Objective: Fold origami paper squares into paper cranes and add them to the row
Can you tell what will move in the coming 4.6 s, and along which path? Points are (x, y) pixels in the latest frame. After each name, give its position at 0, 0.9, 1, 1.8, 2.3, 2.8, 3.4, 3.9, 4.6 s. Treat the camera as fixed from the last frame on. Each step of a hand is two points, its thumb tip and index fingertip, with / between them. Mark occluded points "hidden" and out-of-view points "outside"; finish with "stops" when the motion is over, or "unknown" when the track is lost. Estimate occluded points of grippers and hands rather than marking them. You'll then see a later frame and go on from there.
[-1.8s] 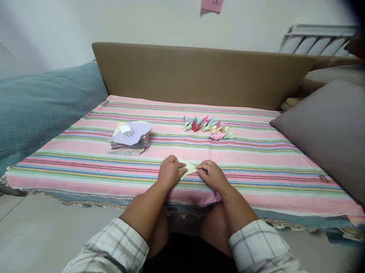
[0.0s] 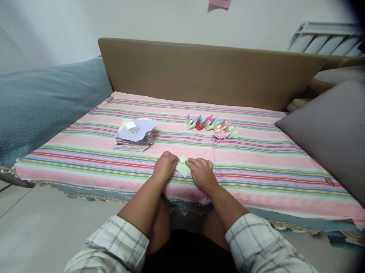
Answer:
left hand: (176, 162)/(179, 162) (176, 164)/(181, 164) (176, 164)/(181, 164) (176, 164)/(182, 163) (177, 164)/(179, 161) (177, 164)/(180, 163) (177, 164)/(181, 164) (171, 164)/(174, 165) (188, 190)/(190, 171)

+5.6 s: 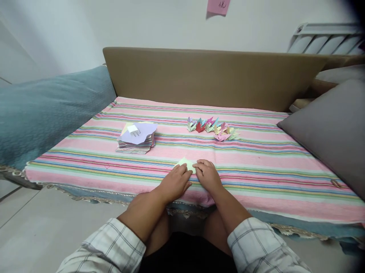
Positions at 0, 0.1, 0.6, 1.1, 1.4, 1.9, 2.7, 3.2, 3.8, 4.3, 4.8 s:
right hand: (198, 168)/(192, 166) (201, 169)/(195, 166) (206, 165)/(203, 167) (205, 166)/(206, 167) (209, 163)/(207, 162) (209, 169)/(203, 160) (197, 170)/(193, 155) (212, 172)/(206, 161) (210, 176)/(200, 171) (189, 179)/(186, 164) (192, 171)/(188, 160)

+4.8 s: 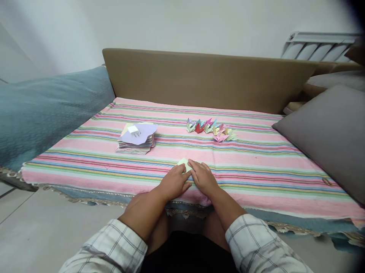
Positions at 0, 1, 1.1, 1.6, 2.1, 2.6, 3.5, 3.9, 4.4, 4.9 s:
light green origami paper: (185, 164) (186, 168) (189, 171) (190, 170) (191, 169) (192, 168) (188, 174) (186, 169) (184, 168) (182, 162)
left hand: (190, 184)/(193, 173) (182, 167)/(182, 168) (186, 168)/(188, 168) (187, 168)/(190, 166) (189, 168)/(189, 168) (189, 168)/(190, 167) (187, 169)/(188, 169) (182, 168)/(185, 165) (175, 168)/(174, 167) (196, 178)/(197, 165)
right hand: (192, 171)/(188, 160) (191, 172)/(188, 159) (191, 172)/(189, 159) (191, 171)/(192, 155) (192, 175)/(197, 163) (188, 188)/(188, 172) (182, 180)/(185, 162) (183, 181)/(189, 164) (186, 178)/(193, 163) (190, 177)/(193, 163)

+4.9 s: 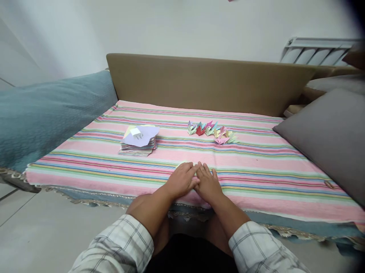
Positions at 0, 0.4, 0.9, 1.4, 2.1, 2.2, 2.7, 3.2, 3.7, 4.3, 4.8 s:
light green origami paper: (184, 164) (193, 168) (193, 169) (192, 163) (191, 178) (190, 178) (186, 173) stops
left hand: (198, 180)/(199, 167) (196, 189)/(194, 170) (195, 185)/(194, 168) (185, 168)/(191, 161) (193, 177)/(189, 174) (192, 176)/(187, 174) (181, 170)/(183, 159) (168, 169)/(174, 167) (175, 175)/(177, 165) (180, 175)/(177, 167) (180, 176)/(182, 174)
right hand: (192, 179)/(195, 166) (197, 174)/(199, 166) (198, 164)/(198, 169) (210, 160)/(200, 160) (196, 167)/(196, 168) (196, 166)/(196, 168) (196, 170)/(196, 166) (190, 174)/(188, 172) unknown

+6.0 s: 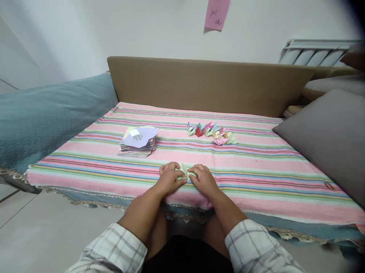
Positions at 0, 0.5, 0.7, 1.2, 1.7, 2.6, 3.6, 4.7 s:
light green origami paper: (184, 172) (182, 172) (183, 171) (185, 169) (187, 169) (187, 169) (193, 170) (195, 170)
left hand: (186, 181)/(185, 180) (186, 180)/(181, 160) (187, 180)/(182, 161) (188, 175)/(185, 162) (190, 176)/(187, 162) (185, 176)/(184, 174) (195, 181)/(191, 175) (194, 176)/(191, 176)
right hand: (191, 176)/(187, 170) (191, 177)/(187, 169) (191, 177)/(187, 169) (192, 175)/(189, 172) (194, 169)/(195, 158) (191, 177)/(190, 175) (198, 167)/(196, 164) (202, 164)/(198, 162)

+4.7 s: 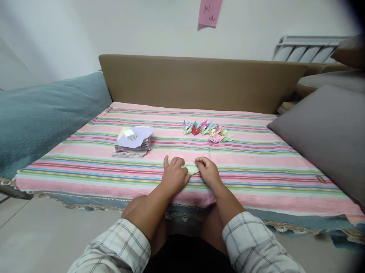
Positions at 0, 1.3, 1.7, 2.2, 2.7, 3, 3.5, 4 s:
light green origami paper: (191, 169) (188, 171) (184, 171) (182, 171) (180, 173) stops
left hand: (191, 175)/(188, 175) (184, 172)/(181, 173) (181, 174)/(177, 175) (180, 176)/(176, 176) (175, 173)/(170, 177) (175, 175)/(172, 168) (175, 170)/(176, 170) (170, 171)/(174, 170)
right hand: (198, 163)/(195, 161) (192, 171)/(194, 173) (190, 172)/(192, 172) (186, 173)/(188, 173) (185, 172)/(188, 175) (185, 173)/(188, 173) (184, 174)/(180, 171) (184, 174)/(180, 175)

